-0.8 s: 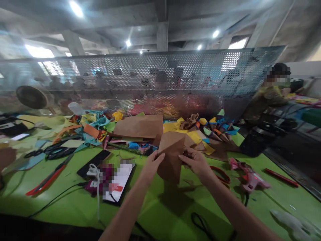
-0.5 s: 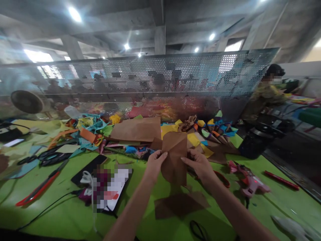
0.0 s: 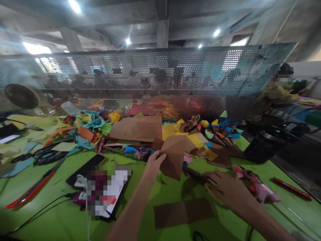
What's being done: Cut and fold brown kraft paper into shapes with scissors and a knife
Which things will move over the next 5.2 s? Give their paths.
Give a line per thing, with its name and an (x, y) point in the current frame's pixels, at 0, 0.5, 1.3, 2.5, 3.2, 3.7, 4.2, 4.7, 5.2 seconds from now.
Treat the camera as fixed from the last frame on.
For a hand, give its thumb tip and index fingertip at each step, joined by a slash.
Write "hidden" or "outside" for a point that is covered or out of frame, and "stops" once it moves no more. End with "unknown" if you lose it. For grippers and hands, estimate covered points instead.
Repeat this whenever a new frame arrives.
brown kraft paper piece: (174, 156) (172, 156) (177, 157) (180, 172) (179, 167) (178, 168) (179, 171) (177, 176) (176, 174)
yellow-handled scissors: (204, 180) (210, 178) hidden hidden (187, 187) stops
left hand: (168, 154)/(168, 154) (166, 155)/(165, 152) (171, 159)/(170, 157) (179, 171)/(182, 161) (173, 159)/(174, 157) (174, 161)/(174, 158) (175, 162)/(175, 158) (175, 162)/(174, 164) (171, 158)/(173, 159)
right hand: (210, 182)/(203, 177) (223, 187)/(209, 172) (186, 165)/(186, 147) (182, 170)/(179, 156) (185, 157)/(186, 160) (183, 159)/(186, 158) (180, 159)/(182, 158) (175, 161)/(178, 164) (181, 161)/(185, 165)

